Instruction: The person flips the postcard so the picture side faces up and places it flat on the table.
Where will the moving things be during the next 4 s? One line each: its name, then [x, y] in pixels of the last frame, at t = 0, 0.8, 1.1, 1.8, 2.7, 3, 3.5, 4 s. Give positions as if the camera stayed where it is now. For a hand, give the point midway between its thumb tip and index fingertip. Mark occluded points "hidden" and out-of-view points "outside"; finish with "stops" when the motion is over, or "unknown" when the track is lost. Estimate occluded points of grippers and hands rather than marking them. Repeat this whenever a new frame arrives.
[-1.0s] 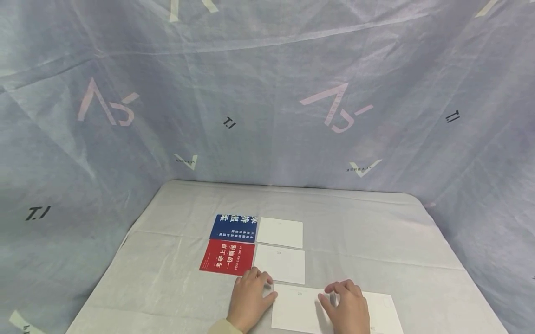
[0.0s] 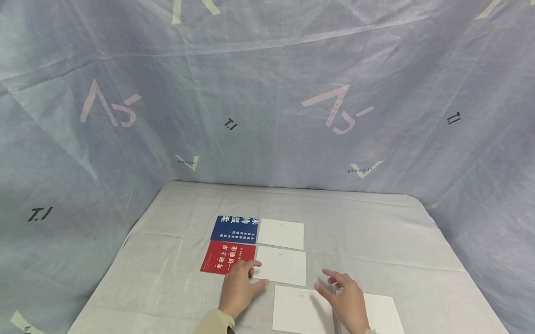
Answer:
left hand: [266, 276] [260, 270] [260, 270] [260, 269] [260, 269] [260, 270] [261, 272] [259, 265]
right hand: [320, 279] [308, 275] [306, 274] stops

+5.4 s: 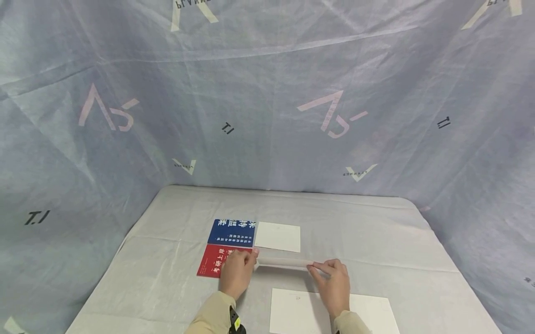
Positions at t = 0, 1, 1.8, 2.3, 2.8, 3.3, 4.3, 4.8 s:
red postcard with small white text and white back: [283, 264] [288, 262] [297, 259] [305, 260] [312, 260] [322, 262] [336, 263] [346, 265]
left hand: [257, 259] [264, 264] [273, 262] [280, 263] [287, 264] [296, 264] [311, 268] [320, 275]
right hand: [310, 268] [321, 270] [321, 264] [328, 265] [335, 265] [345, 265] [361, 270] [371, 270]

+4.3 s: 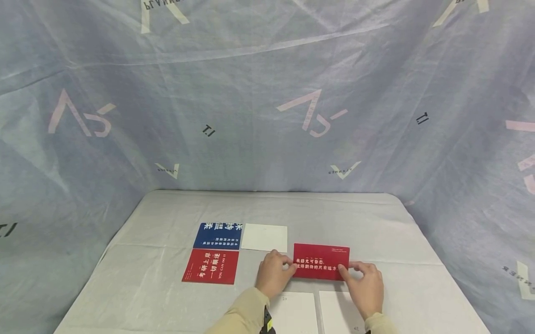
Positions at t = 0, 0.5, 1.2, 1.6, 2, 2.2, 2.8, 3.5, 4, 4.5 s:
red postcard with small white text and white back: [321, 262] [331, 264] [337, 268] stops
left hand: [297, 267] [306, 275] [311, 279] [312, 280] [308, 278] [302, 275] [290, 270] [284, 265] [276, 258] [265, 254]
right hand: [346, 267] [356, 267] [362, 273] [362, 274] [361, 272] [361, 272] [355, 268] [337, 263] [325, 257] [314, 254]

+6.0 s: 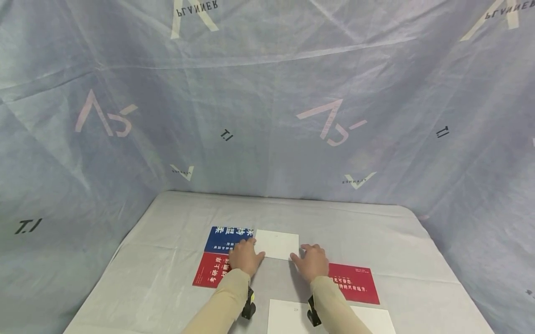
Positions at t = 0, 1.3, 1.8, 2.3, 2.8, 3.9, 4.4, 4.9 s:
green postcard with white back: [277, 245] [278, 246] [280, 246] [280, 246] [281, 246] [294, 240] [294, 243] [295, 249]
left hand: [260, 249] [259, 253] [258, 251] [259, 252] [259, 252] [269, 243] [269, 243] [271, 238]
right hand: [297, 252] [298, 256] [300, 257] [301, 256] [303, 255] [323, 248] [320, 246] [324, 247]

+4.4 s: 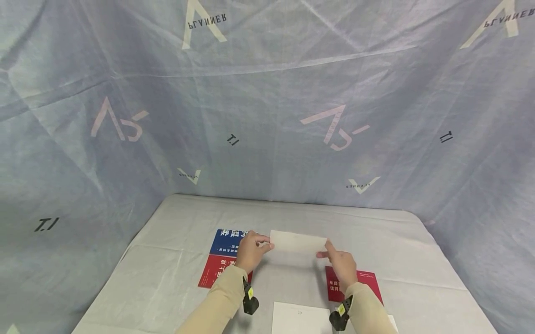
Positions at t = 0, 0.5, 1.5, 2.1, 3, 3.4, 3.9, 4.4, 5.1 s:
green postcard with white back: [298, 245] [300, 251] [306, 256] [304, 268] [299, 277] stops
left hand: [274, 246] [276, 241] [284, 252] [283, 265] [278, 273] [277, 273] [277, 275] [277, 276] [275, 272]
right hand: [324, 249] [328, 249] [330, 257] [329, 270] [323, 279] [323, 279] [323, 280] [322, 280] [317, 275]

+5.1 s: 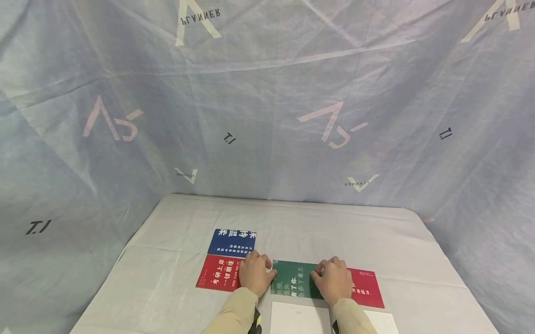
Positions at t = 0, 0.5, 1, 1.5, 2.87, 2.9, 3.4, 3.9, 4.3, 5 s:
left hand: [273, 272] [268, 267] [259, 264] [247, 264] [210, 267] [209, 266] [208, 271] stops
right hand: [316, 274] [311, 267] [300, 264] [284, 266] [252, 275] stops

